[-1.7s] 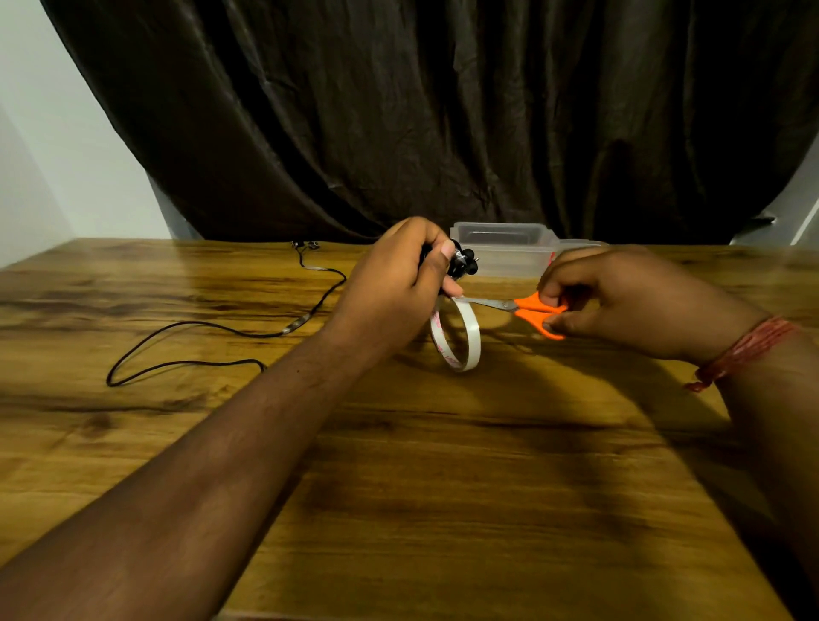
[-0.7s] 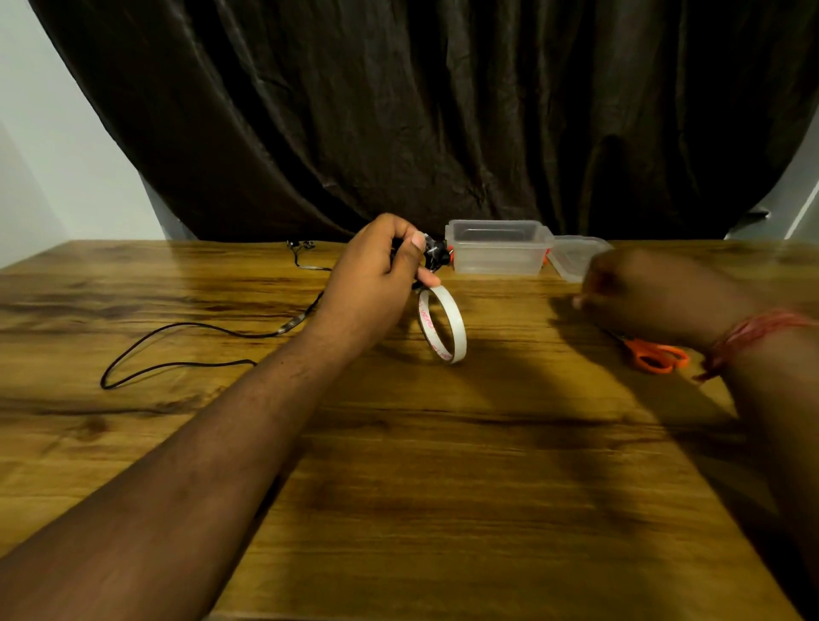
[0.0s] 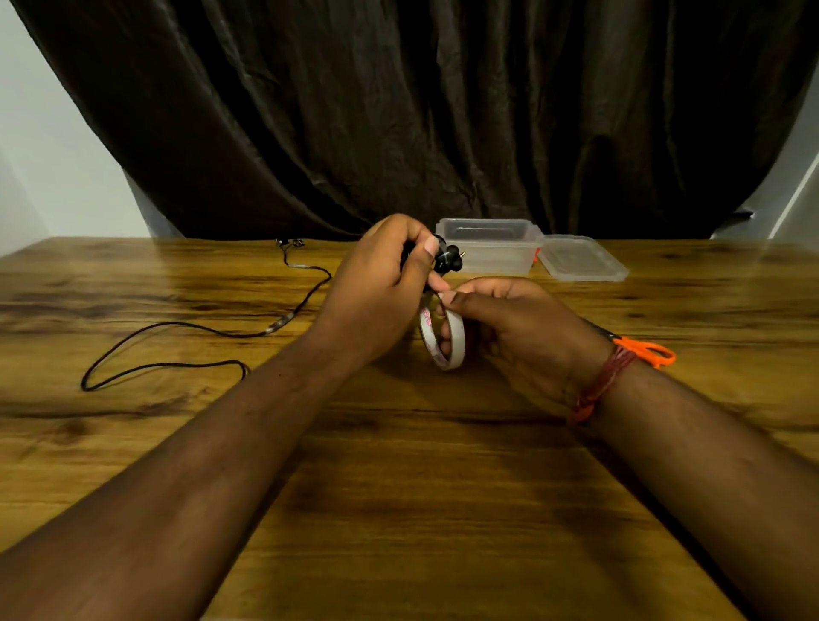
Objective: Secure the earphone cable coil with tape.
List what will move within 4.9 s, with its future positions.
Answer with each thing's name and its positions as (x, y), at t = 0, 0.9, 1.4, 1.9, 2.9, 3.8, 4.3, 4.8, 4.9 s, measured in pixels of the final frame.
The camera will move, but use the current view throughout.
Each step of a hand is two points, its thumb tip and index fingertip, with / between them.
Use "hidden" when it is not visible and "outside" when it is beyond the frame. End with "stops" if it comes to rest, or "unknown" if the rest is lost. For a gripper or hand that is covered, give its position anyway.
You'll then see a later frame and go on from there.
roll of clear tape: (443, 333) (535, 353) (579, 363) (570, 356) stops
black earphones with straight plug: (443, 257) (446, 272) (448, 277) (455, 288) (471, 313) (465, 314) (464, 318) (446, 324) (443, 323)
small strip of clear tape: hidden hidden hidden hidden (503, 269) (470, 282) hidden hidden hidden
left hand: (432, 240)/(434, 253) (435, 254)/(442, 265) (439, 256)/(440, 269) (447, 260)/(450, 276) (448, 278)/(471, 291) (452, 284)/(459, 291) (453, 282)/(462, 294) (449, 287)/(458, 291) (446, 288)/(455, 288)
right hand: (445, 302)/(436, 322) (514, 352)/(537, 345) (512, 355)/(544, 358) (542, 239)/(553, 257) (507, 267)/(502, 270) (483, 282)/(473, 277) (471, 292)/(464, 294) (466, 298)/(462, 296) (461, 298)/(461, 297)

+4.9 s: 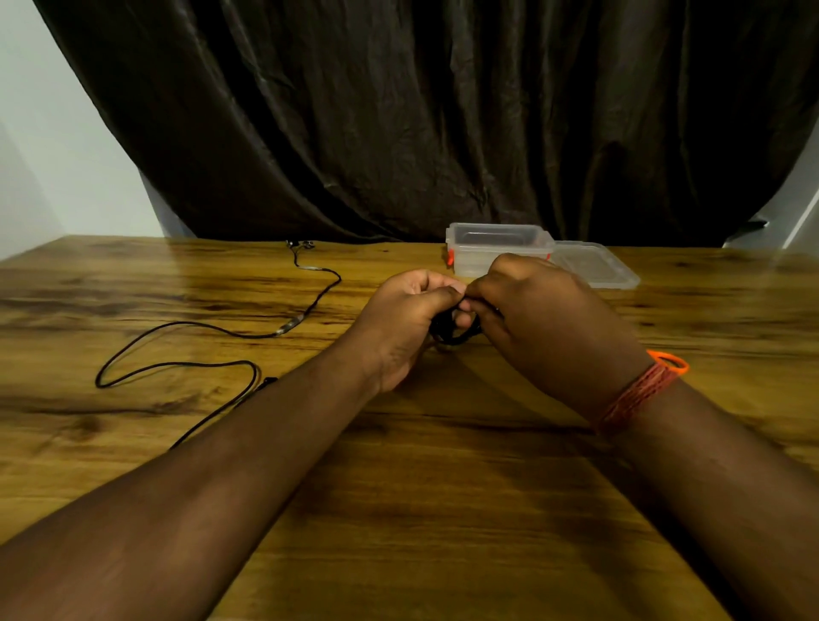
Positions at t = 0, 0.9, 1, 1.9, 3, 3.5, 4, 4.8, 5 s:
black earphones with straight plug: (454, 328) (485, 316) (487, 309) (485, 308) (497, 306) (504, 308) (489, 314) (496, 300) (490, 310)
left hand: (457, 293)/(467, 293) (471, 288)/(487, 268) (472, 288)/(489, 267) (475, 284)/(482, 272) (483, 292)/(491, 279) (489, 299)/(499, 284) (479, 293)/(490, 279) (483, 288)/(492, 274) (479, 284)/(488, 269)
right hand: (473, 303)/(473, 302) (490, 325)/(478, 286) (485, 334)/(478, 284) (488, 313)/(487, 282) (481, 322)/(497, 292) (489, 327)/(488, 301) (479, 319)/(471, 302) (485, 300)/(485, 295) (483, 308)/(475, 298)

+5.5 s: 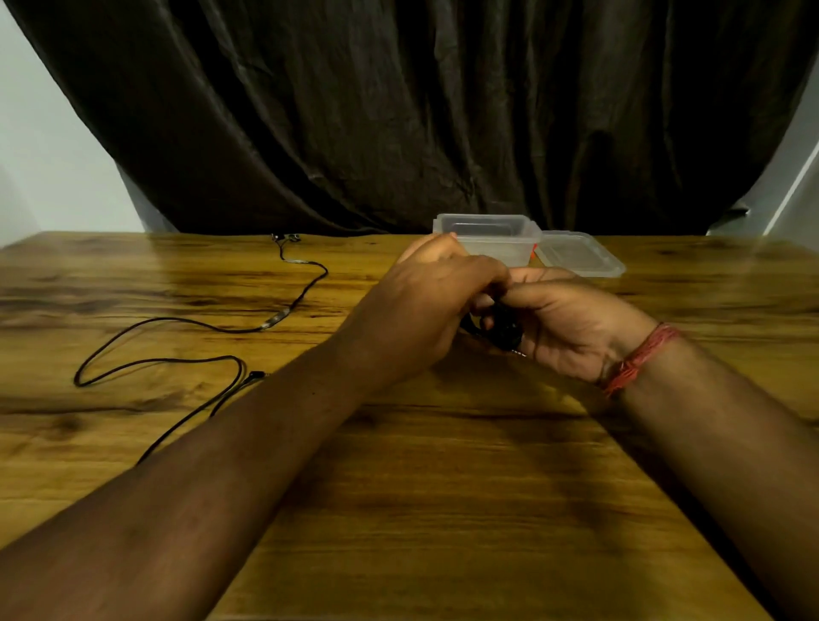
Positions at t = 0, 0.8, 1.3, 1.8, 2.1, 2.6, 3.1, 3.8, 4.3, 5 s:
black earphones with straight plug: (494, 324) (489, 321) (486, 316) (488, 319) (478, 321) (460, 322) (460, 306) (464, 303) (464, 309) (467, 316)
small strip of clear tape: hidden hidden hidden (480, 283) (476, 293) (462, 292) (464, 287) (467, 281) hidden hidden
left hand: (473, 291)/(500, 281) (486, 289)/(486, 289) (475, 285)/(484, 289) (476, 294)/(475, 270) (467, 294)/(472, 297) (453, 294)/(471, 289) (448, 286)/(459, 280) (453, 281)/(464, 276) (457, 283)/(470, 280) (465, 282)/(472, 289)
right hand: (484, 300)/(463, 292) (493, 275)/(491, 258) (489, 266)/(497, 252) (489, 265)/(495, 247) (483, 272)/(478, 249) (467, 282)/(458, 252) (443, 304)/(453, 258) (483, 283)/(473, 268) (459, 287)/(473, 277) (469, 293)/(475, 283)

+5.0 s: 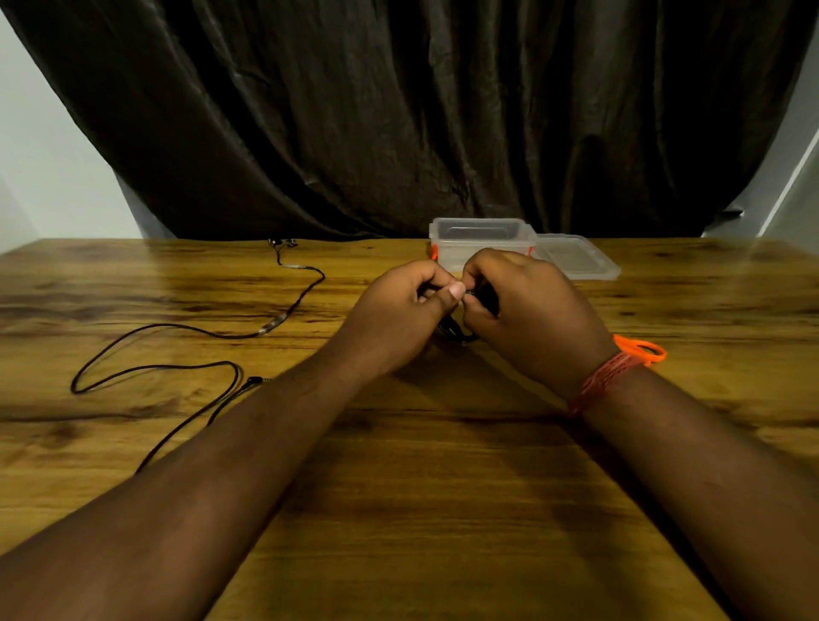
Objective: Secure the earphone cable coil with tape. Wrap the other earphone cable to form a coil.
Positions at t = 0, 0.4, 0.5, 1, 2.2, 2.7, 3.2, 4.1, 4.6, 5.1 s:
black earphones with straight plug: (461, 320) (464, 335) (463, 341) (453, 363) (440, 360) stops
black earphones with silver inline remote: (216, 334) (216, 334) (216, 334) (216, 334) (216, 334) (221, 343) (102, 361) (179, 389) (67, 469) (315, 391)
left hand: (459, 286)/(466, 293) (453, 301)/(460, 299) (456, 305)/(461, 302) (439, 326)/(455, 320) (407, 255)/(409, 253) (186, 300)/(194, 324) outside outside outside (264, 276)/(275, 344)
right hand: (462, 297)/(468, 287) (459, 305)/(462, 302) (458, 311)/(464, 306) (454, 327)/(459, 324) (506, 299)/(483, 284) (337, 391)/(322, 356) outside outside outside (309, 262)/(294, 307)

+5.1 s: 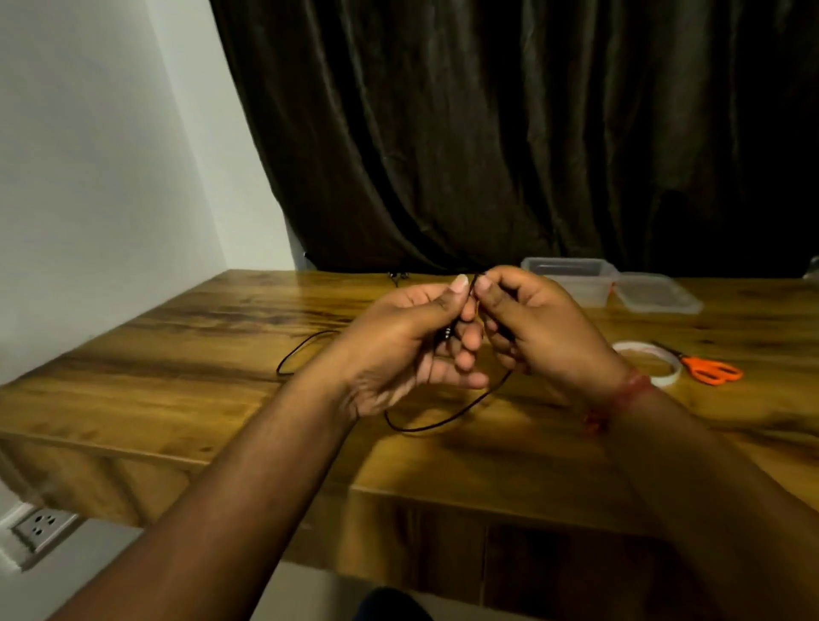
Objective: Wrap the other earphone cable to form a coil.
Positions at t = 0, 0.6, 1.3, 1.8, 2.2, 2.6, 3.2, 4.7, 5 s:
black earphones with silver inline remote: (454, 371) (465, 367) (511, 321) (514, 301) (496, 292) (502, 301) (509, 291) (488, 279) (501, 299)
left hand: (466, 287)/(474, 320) (485, 256)/(501, 257) (514, 298)/(532, 309) (513, 277)/(528, 280) (484, 259)/(501, 262) (503, 288)/(509, 302) (505, 270)/(520, 274) (482, 254)/(498, 256) (501, 282)/(512, 295)
right hand: (475, 283)/(469, 306) (503, 305)/(505, 317) (527, 286)/(528, 282) (519, 306)/(508, 312) (494, 319)/(500, 333) (512, 298)/(509, 299) (522, 293)/(506, 289) (492, 318)/(488, 331) (512, 306)/(512, 313)

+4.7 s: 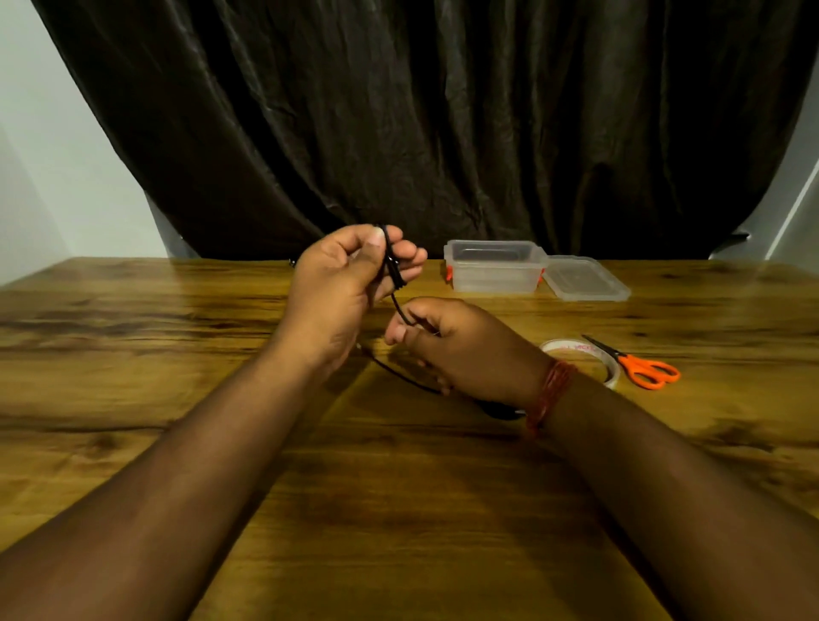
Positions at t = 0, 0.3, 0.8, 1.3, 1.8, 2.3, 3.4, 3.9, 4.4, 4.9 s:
black earphones with silver inline remote: (394, 271) (413, 297) (426, 323) (406, 276) (394, 269) (416, 319) (407, 268) (430, 304) (420, 281) (380, 267)
left hand: (382, 238)/(403, 241) (412, 275)/(426, 291) (427, 304)/(448, 315) (395, 248)/(418, 244) (381, 242)/(406, 245) (420, 299)/(434, 318) (401, 252)/(425, 252) (425, 301)/(435, 319) (403, 256)/(426, 258) (366, 240)/(388, 238)
right hand: (399, 325)/(395, 342) (425, 307)/(425, 316) (448, 281)/(440, 278) (416, 310)/(405, 320) (407, 323)/(409, 335) (435, 288)/(435, 284) (411, 326)/(423, 337) (443, 291)/(434, 290) (431, 282)/(416, 288) (409, 312)/(409, 320)

